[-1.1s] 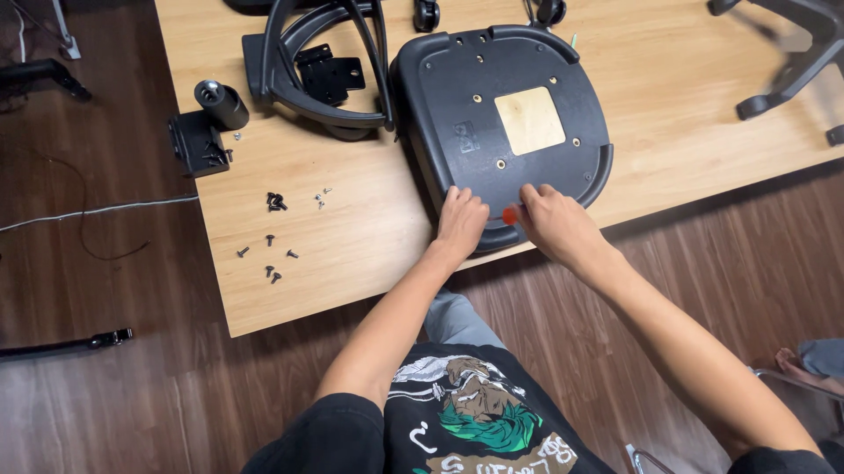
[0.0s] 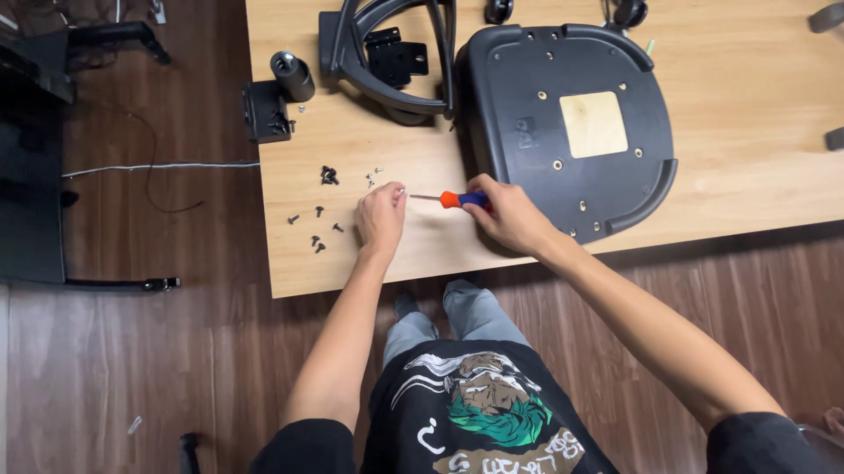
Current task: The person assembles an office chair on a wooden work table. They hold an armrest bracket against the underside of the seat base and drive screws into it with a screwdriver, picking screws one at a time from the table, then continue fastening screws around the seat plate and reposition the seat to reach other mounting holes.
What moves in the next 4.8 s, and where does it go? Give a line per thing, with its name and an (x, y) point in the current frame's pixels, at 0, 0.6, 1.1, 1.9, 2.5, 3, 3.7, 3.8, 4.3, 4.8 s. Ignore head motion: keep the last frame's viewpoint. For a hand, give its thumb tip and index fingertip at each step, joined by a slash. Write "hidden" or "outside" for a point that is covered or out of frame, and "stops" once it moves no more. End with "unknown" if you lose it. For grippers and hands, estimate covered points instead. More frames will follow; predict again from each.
orange and blue screwdriver: (450, 199) (456, 223) (494, 201) (645, 146) (652, 134) (659, 104) (561, 53) (557, 57) (562, 70) (574, 103)
black plastic seat shell: (570, 134) (570, 134) (570, 134) (568, 140) (567, 143) (564, 114) (461, 78) (458, 78) (457, 82) (461, 70)
small silver screw: (404, 194) (380, 186) (395, 183) (395, 183) (395, 183) (395, 183) hidden hidden hidden hidden
left hand: (404, 194)/(402, 185) (383, 194)/(380, 184) (458, 164)/(460, 162) (506, 157)/(461, 139) (497, 158)/(459, 134) (486, 127)/(451, 95) (366, 89)/(329, 70) (364, 90)/(329, 70) (371, 87)/(339, 59) (467, 107)/(465, 85)
right hand: (465, 207)/(472, 191) (470, 230)/(478, 217) (512, 217)/(518, 200) (634, 155)/(640, 147) (643, 141)/(656, 132) (643, 109)/(648, 109) (552, 65)/(554, 63) (549, 67)/(550, 63) (553, 72)/(556, 75) (567, 108)/(583, 107)

